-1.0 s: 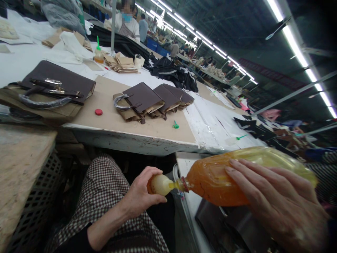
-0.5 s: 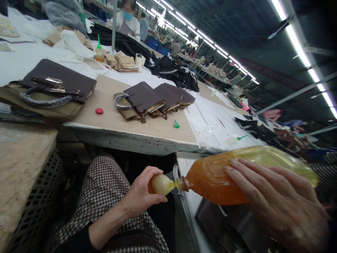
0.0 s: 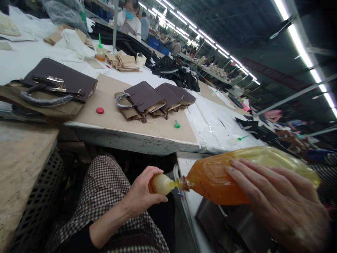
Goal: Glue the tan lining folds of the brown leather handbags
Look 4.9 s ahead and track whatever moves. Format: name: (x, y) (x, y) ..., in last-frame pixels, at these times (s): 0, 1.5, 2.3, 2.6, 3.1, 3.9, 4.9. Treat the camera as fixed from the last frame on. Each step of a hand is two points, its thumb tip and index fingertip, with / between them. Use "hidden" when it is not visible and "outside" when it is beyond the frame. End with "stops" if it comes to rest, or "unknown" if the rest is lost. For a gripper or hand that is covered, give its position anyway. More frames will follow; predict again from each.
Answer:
large plastic bottle of amber glue: (246, 176) (242, 174) (241, 173) (240, 173) (240, 173) (236, 172) (229, 181)
right hand: (251, 186)/(238, 168) (249, 183)/(234, 166) (248, 181)/(230, 165) (246, 182)/(231, 165) (244, 183)/(228, 165) (240, 181)/(223, 163) (236, 187)/(227, 169)

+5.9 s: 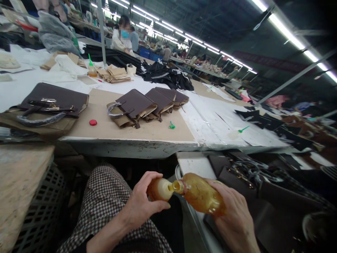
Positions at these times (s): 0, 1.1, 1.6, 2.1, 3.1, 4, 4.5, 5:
large plastic bottle of amber glue: (203, 195) (201, 193) (188, 200) (205, 158) hidden hidden (171, 181) (163, 190)
small glue squeeze bottle: (160, 190) (157, 189) (154, 187) (151, 177) (161, 123) stops
red bottle cap: (93, 122) (93, 122) (93, 122) (93, 122) (93, 122) (160, 152) (153, 170) (150, 177)
left hand: (168, 207)/(164, 180) (163, 202)/(160, 178) (156, 197)/(155, 177) (154, 184)/(148, 163) (148, 126)/(148, 113) (175, 157)/(175, 148) (170, 184)/(176, 173) (168, 186)/(179, 180)
right hand: (217, 199)/(211, 186) (219, 202)/(208, 185) (203, 205)/(195, 190) (202, 163)/(205, 152) unknown

